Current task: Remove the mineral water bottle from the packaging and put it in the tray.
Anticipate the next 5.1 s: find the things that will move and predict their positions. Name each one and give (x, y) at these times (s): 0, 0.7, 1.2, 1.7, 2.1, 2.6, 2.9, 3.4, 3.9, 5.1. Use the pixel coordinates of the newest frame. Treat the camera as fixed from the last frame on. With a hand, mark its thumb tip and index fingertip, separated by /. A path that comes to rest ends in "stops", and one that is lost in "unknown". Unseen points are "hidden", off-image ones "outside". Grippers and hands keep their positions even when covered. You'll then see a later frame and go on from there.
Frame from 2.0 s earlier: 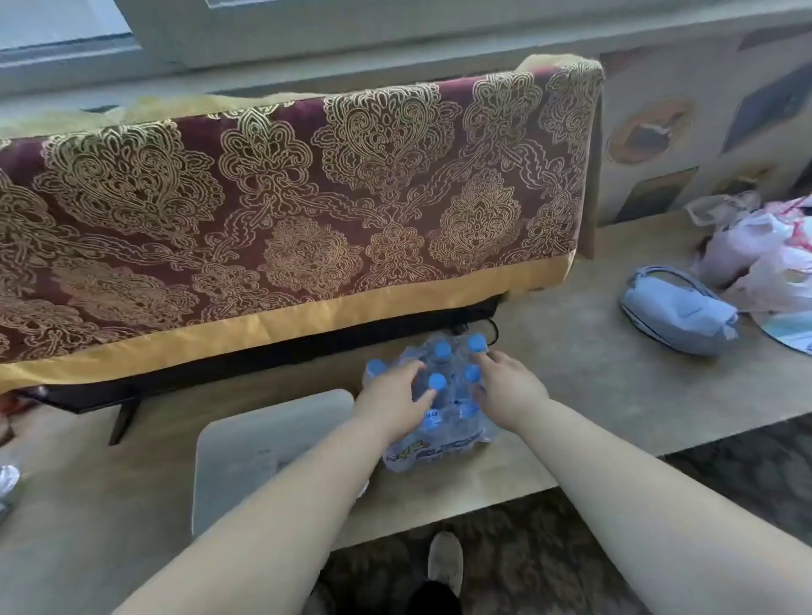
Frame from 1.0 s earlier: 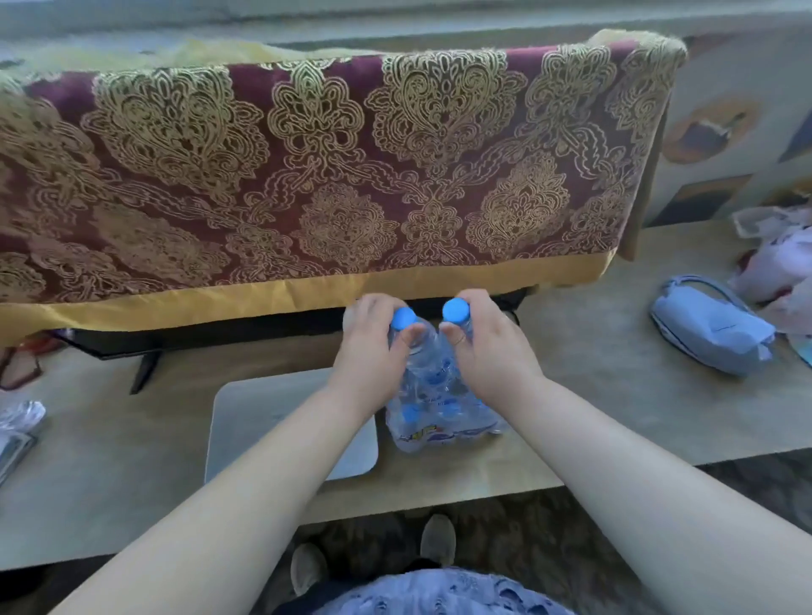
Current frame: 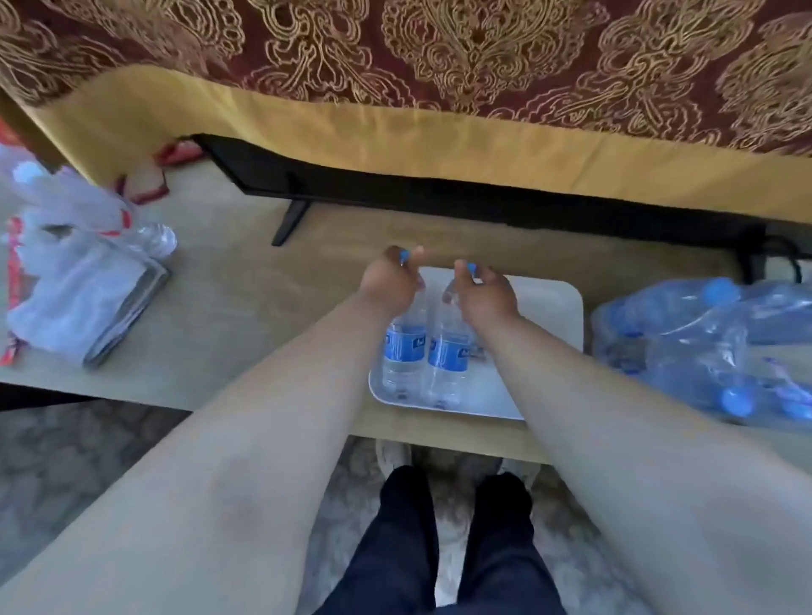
blue-capped water bottle: (405, 335) (400, 316) stops
blue-capped water bottle: (450, 342) (455, 319) stops
blue-capped water bottle: hidden hidden hidden (765, 320) (804, 345) (762, 331) (496, 336) (490, 343) (528, 317) (528, 317)
blue-capped water bottle: hidden hidden hidden outside outside outside (570, 355) (532, 347) (581, 340) (581, 340)
left hand: (417, 252)/(403, 261) (567, 298)/(547, 275) (799, 331)/(805, 297) (752, 313)/(779, 283) outside/(808, 294) (801, 154)/(761, 183) (513, 230)/(482, 249) (512, 278)/(480, 284) (674, 271)/(658, 268) (781, 363)/(772, 337)
right hand: (457, 258)/(460, 269) (645, 296)/(626, 295) outside (802, 316)/outside outside outside (556, 249)/(550, 272) (565, 282)/(555, 299) (744, 286)/(721, 296) outside

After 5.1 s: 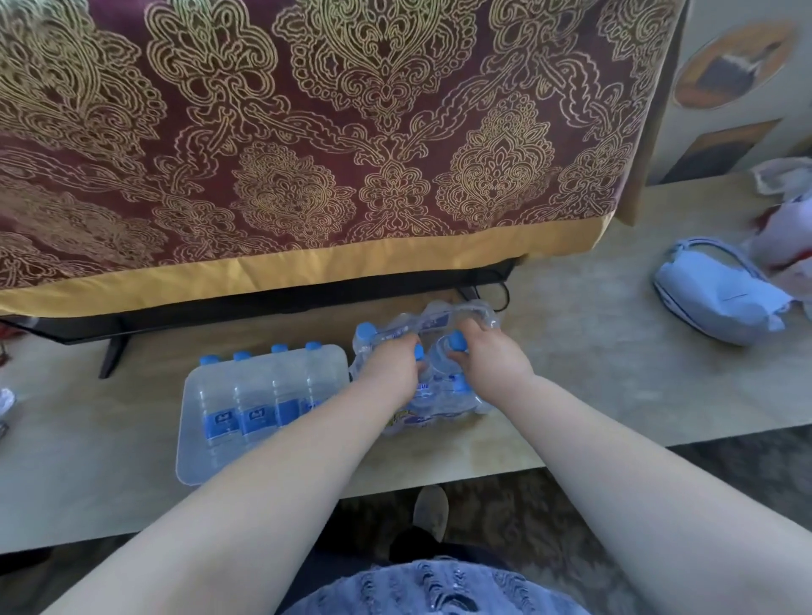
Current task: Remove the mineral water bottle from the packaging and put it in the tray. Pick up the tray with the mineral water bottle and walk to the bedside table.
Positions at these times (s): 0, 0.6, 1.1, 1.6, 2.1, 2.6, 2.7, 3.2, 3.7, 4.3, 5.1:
white plastic tray with sticker: (264, 411) (264, 411) (264, 411) (264, 411) (264, 411) (264, 411) (264, 411) (264, 411) (264, 411) (176, 472) outside
blue-capped water bottle: (218, 413) (218, 413) (218, 413) (218, 413) (218, 413) (218, 413) (218, 413) (218, 413) (218, 413) (95, 496) outside
blue-capped water bottle: (254, 406) (254, 406) (254, 406) (254, 406) (254, 406) (254, 406) (254, 406) (254, 406) (254, 406) (171, 461) outside
blue-capped water bottle: (291, 396) (291, 396) (291, 396) (291, 396) (291, 396) (291, 396) (291, 396) (291, 396) (291, 396) (202, 441) outside
blue-capped water bottle: (322, 380) (322, 380) (322, 380) (322, 380) (322, 380) (322, 380) (322, 380) (322, 380) (322, 380) (232, 422) outside
blue-capped water bottle: (416, 378) (342, 362) (184, 412) (222, 409) (231, 406) (231, 412) (231, 412) (231, 412) (231, 412) (131, 483) outside
blue-capped water bottle: (447, 361) (365, 344) (224, 409) (275, 410) (270, 396) (272, 391) (272, 391) (272, 391) (272, 391) (178, 441) outside
left hand: (418, 363)/(416, 347) (317, 310)/(328, 313) (144, 366)/(167, 380) (199, 373)/(186, 379) (216, 398)/(202, 389) (182, 426)/(177, 417) (176, 427)/(172, 417) (205, 401)/(192, 421) (183, 429)/(164, 449) (80, 476)/(86, 485) outside
right hand: (452, 349)/(464, 335) (337, 284)/(355, 299) (172, 325)/(211, 362) (240, 342)/(274, 354) (255, 405)/(289, 375) (308, 410)/(328, 396) (324, 405)/(338, 393) (290, 387)/(332, 380) (279, 399)/(327, 408) (205, 415)/(263, 396) outside

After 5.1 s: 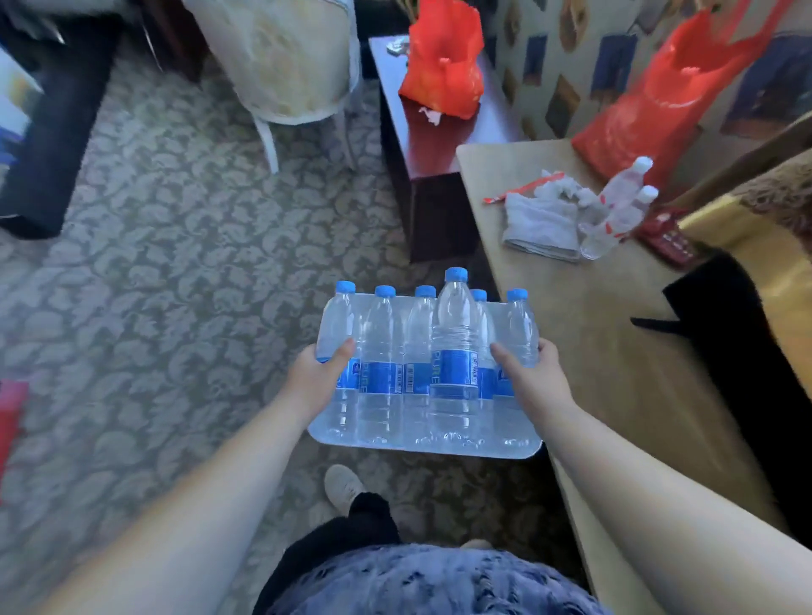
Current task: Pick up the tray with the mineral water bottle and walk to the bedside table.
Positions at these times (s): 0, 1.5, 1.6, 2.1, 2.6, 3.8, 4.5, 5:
white plastic tray with sticker: (426, 377) outside outside outside outside outside outside outside
blue-capped water bottle: (337, 361) outside outside outside outside outside outside outside
blue-capped water bottle: (420, 365) outside outside outside outside outside outside outside
blue-capped water bottle: (482, 368) outside outside outside outside outside outside outside
blue-capped water bottle: (516, 365) outside outside outside outside outside outside outside
blue-capped water bottle: (379, 365) outside outside outside outside outside outside outside
blue-capped water bottle: (454, 351) outside outside outside outside outside outside outside
left hand: (352, 339)/(352, 354) outside outside outside outside outside outside outside
right hand: (494, 342)/(525, 339) outside outside outside outside outside outside outside

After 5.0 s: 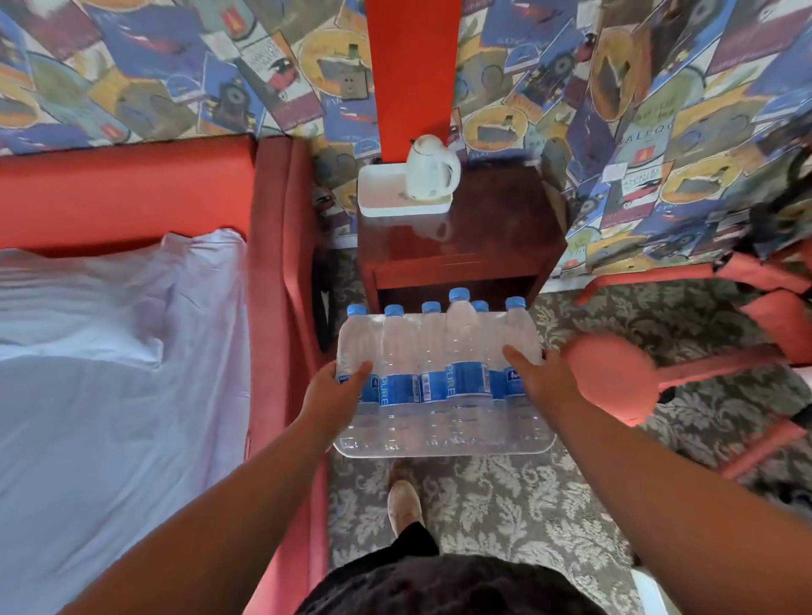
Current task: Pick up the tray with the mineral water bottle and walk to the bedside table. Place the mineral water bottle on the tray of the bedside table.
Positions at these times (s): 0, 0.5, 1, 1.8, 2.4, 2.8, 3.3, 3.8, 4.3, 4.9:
white plastic tray with sticker: (441, 387) (460, 275) (494, 208) (522, 178) (509, 200) (506, 202) (506, 192) stops
blue-capped water bottle: (358, 375) (390, 263) (437, 200) (475, 168) (470, 192) (469, 194) (469, 171) stops
blue-capped water bottle: (433, 377) (452, 266) (487, 202) (516, 174) (505, 196) (503, 198) (503, 182) stops
blue-capped water bottle: (491, 374) (499, 269) (527, 202) (548, 175) (533, 196) (531, 198) (525, 188) stops
blue-capped water bottle: (523, 370) (526, 264) (548, 195) (567, 169) (548, 191) (544, 194) (542, 187) stops
blue-capped water bottle: (397, 379) (423, 267) (463, 204) (495, 176) (487, 198) (486, 202) (489, 188) (487, 201) (488, 183) (432, 150)
blue-capped water bottle: (464, 366) (479, 256) (510, 192) (534, 169) (522, 192) (519, 198) (520, 190) (518, 200) (523, 191) (466, 151)
left hand: (370, 361)/(365, 373) (400, 253)/(393, 263) (446, 196)/(430, 202) (484, 170)/(465, 174) (476, 194)/(461, 198) (475, 195)/(462, 201) (485, 182)/(467, 184) (493, 181)/(475, 179) (497, 171)/(478, 171) (434, 135)/(422, 133)
right hand: (505, 347)/(521, 352) (512, 243)/(527, 255) (536, 176)/(550, 188) (555, 152)/(566, 166) (538, 178)/(548, 188) (535, 182)/(544, 192) (526, 178)/(543, 174) (503, 183)/(522, 178) (512, 173)/(523, 172) (456, 131)/(458, 127)

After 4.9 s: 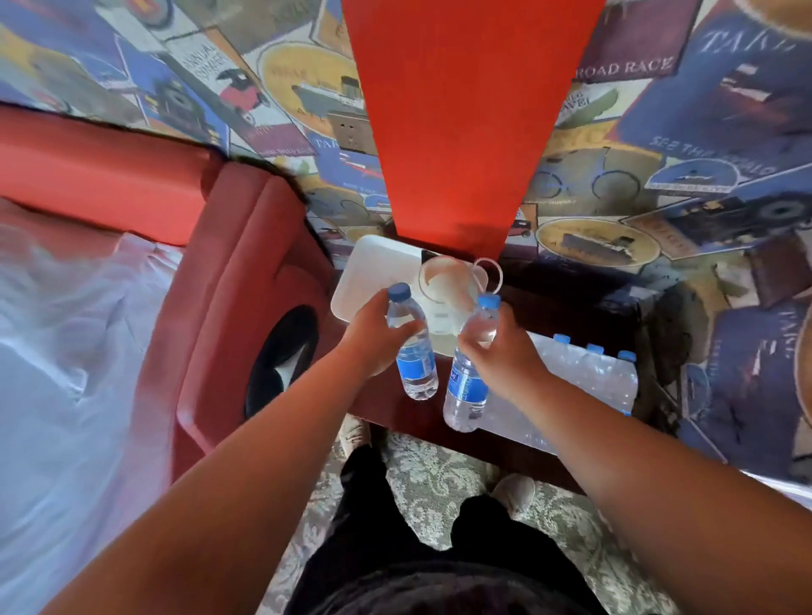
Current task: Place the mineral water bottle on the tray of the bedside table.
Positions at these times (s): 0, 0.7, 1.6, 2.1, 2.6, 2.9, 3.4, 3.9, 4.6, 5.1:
blue-capped water bottle: (497, 335) (497, 335) (497, 335) (497, 335) (514, 367) (502, 370) (515, 372) (405, 340) (347, 255) (358, 260)
blue-capped water bottle: (554, 361) (554, 361) (554, 361) (554, 361) (552, 384) (538, 386) (552, 391) (459, 346) (372, 261) (384, 265)
blue-capped water bottle: (411, 344) (343, 232) (362, 230) stops
blue-capped water bottle: (472, 365) (377, 245) (389, 241) stops
left hand: (420, 323)/(408, 300) (349, 236)/(342, 217) (363, 242)/(357, 210) (432, 311)/(420, 319) (522, 348)/(498, 329) (521, 345)/(497, 331) (533, 366)/(516, 345) (420, 326)/(409, 312) (351, 258)/(345, 235) (363, 265)/(355, 246)
right hand: (461, 335)/(479, 310) (358, 241)/(376, 228) (372, 244)/(407, 214) (489, 323)/(508, 299) (554, 364)/(573, 339) (531, 360)/(562, 326) (540, 378)/(567, 350) (447, 342)/(456, 296) (357, 265)/(381, 239) (371, 272)/(393, 250)

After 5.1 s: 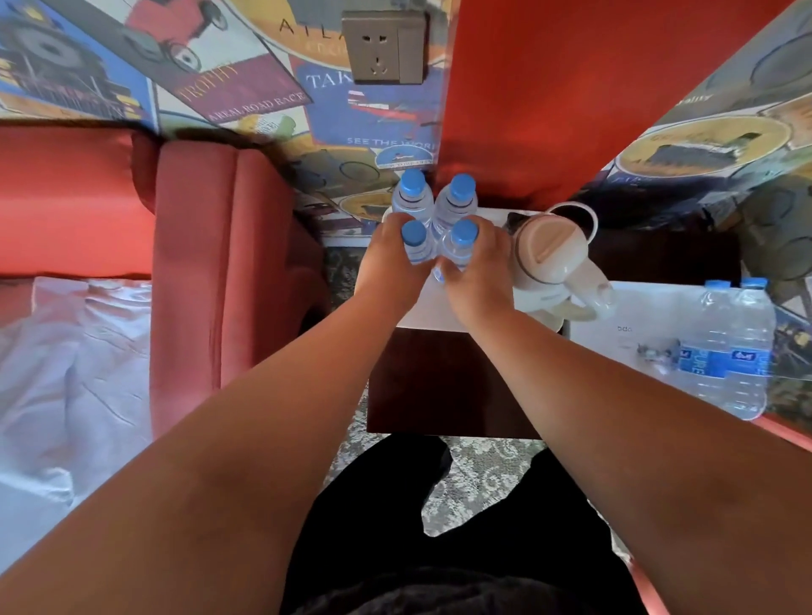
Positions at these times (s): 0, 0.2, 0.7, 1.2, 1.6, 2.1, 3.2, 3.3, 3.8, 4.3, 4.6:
blue-capped water bottle: (705, 342) (705, 342) (705, 342) (705, 342) (715, 348) (723, 347) (384, 309) (385, 305) (411, 295) (417, 284) (417, 284)
blue-capped water bottle: (749, 349) (749, 349) (749, 349) (749, 349) (754, 346) (753, 347) (454, 315) (449, 311) (455, 299) (470, 289) (470, 289)
left hand: (436, 258)/(415, 232) (435, 257)/(415, 230) (463, 312)/(431, 299) (698, 368)/(655, 355) (738, 338)/(688, 320) (739, 351)/(705, 326) (409, 310)/(388, 270) (411, 310)/(391, 268) (430, 302)/(404, 269) (426, 270)/(386, 241) (417, 181)/(408, 149)
right hand: (444, 264)/(468, 225) (441, 264)/(465, 225) (522, 289)/(542, 233) (764, 356)/(778, 326) (748, 327)/(777, 298) (732, 345)/(753, 310) (436, 320)/(460, 286) (436, 316)/(463, 278) (436, 311)/(466, 271) (459, 274)/(496, 242) (460, 184)/(476, 161)

